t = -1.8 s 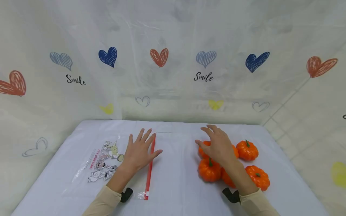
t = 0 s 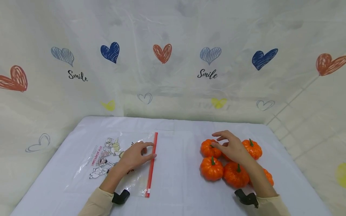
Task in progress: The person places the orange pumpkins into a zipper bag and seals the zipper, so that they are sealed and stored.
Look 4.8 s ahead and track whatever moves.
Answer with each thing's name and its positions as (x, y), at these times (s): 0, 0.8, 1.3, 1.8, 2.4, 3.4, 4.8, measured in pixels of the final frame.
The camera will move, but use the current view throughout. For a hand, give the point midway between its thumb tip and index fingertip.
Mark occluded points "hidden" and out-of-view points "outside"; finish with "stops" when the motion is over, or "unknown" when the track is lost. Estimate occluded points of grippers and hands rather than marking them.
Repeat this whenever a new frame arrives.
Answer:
small orange pumpkin: (211, 149) (211, 149) (211, 149) (210, 148) (207, 142) (200, 141) (187, 143)
right hand: (217, 141) (218, 147) (215, 147) (213, 147) (212, 141) (206, 141) (191, 143)

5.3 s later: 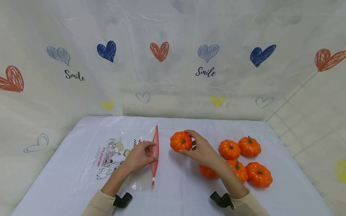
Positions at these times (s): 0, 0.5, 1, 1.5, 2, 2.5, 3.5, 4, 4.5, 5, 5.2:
small orange pumpkin: (181, 142) (178, 144) (175, 147) (173, 149) (170, 150) (168, 151) (169, 152) (169, 153) (168, 153) (166, 154) (165, 154)
left hand: (162, 153) (163, 153) (164, 153) (164, 153) (165, 153) (166, 153) (163, 149) (163, 146) (162, 147) stops
right hand: (186, 142) (182, 144) (180, 146) (178, 149) (175, 150) (172, 151) (174, 151) (173, 152) (174, 152) (172, 154) (170, 154)

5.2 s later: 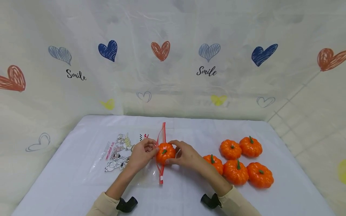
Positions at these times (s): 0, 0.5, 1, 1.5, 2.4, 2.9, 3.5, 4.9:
small orange pumpkin: (165, 154) (163, 154) (161, 154) (160, 153) (156, 153) (154, 152) stops
right hand: (171, 153) (171, 152) (170, 153) (170, 153) (167, 153) (166, 153) (164, 154) (180, 147)

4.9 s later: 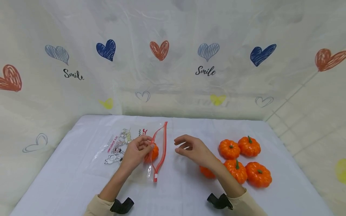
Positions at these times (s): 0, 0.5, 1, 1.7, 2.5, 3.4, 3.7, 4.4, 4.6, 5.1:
small orange pumpkin: (210, 167) (210, 167) (210, 167) (210, 167) (210, 167) (210, 167) (210, 167) (204, 156) (203, 152) (201, 151)
right hand: (179, 147) (190, 146) (202, 146) (210, 148) (213, 153) (215, 165) (214, 167) (210, 156) (209, 152) (207, 150)

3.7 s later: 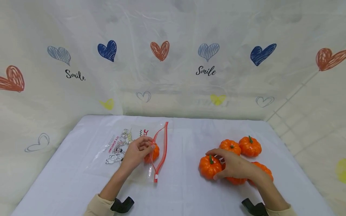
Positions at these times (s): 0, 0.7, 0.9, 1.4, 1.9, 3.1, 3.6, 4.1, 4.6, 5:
small orange pumpkin: (210, 167) (205, 156) (204, 152) (202, 150) (195, 151) (184, 151) (180, 150) (176, 151) (174, 150) (170, 149)
right hand: (215, 167) (210, 156) (209, 152) (207, 149) (200, 151) (190, 151) (187, 150) (184, 152) (181, 150) (177, 149)

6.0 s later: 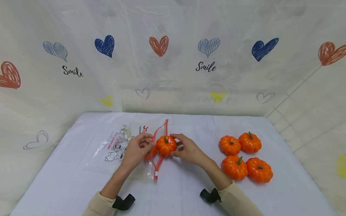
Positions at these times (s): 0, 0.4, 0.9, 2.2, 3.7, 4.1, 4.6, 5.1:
small orange pumpkin: (166, 146) (162, 148) (160, 149) (153, 154) (149, 153) stops
right hand: (175, 145) (171, 146) (169, 147) (164, 153) (163, 154) (174, 148) (188, 141) (201, 137)

